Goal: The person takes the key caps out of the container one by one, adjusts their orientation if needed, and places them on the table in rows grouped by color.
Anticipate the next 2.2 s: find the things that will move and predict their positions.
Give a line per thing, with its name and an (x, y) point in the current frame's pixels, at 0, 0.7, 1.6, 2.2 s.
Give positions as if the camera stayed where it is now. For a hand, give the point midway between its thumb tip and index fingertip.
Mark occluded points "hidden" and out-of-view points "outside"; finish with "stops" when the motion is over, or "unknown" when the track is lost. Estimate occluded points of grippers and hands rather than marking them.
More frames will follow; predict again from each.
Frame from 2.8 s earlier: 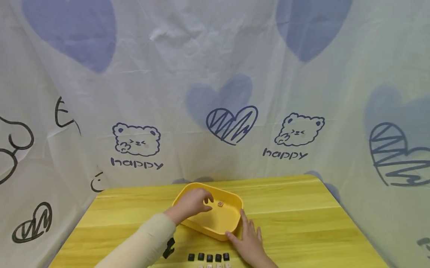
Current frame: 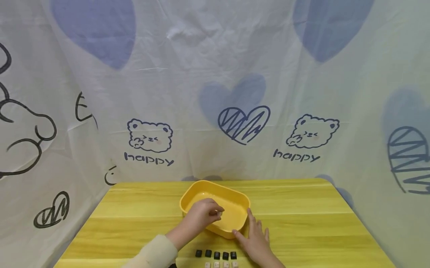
pale pink key cap: (220, 214) (203, 234) (197, 264) (197, 264)
left hand: (221, 210) (206, 229) (198, 260) (199, 260)

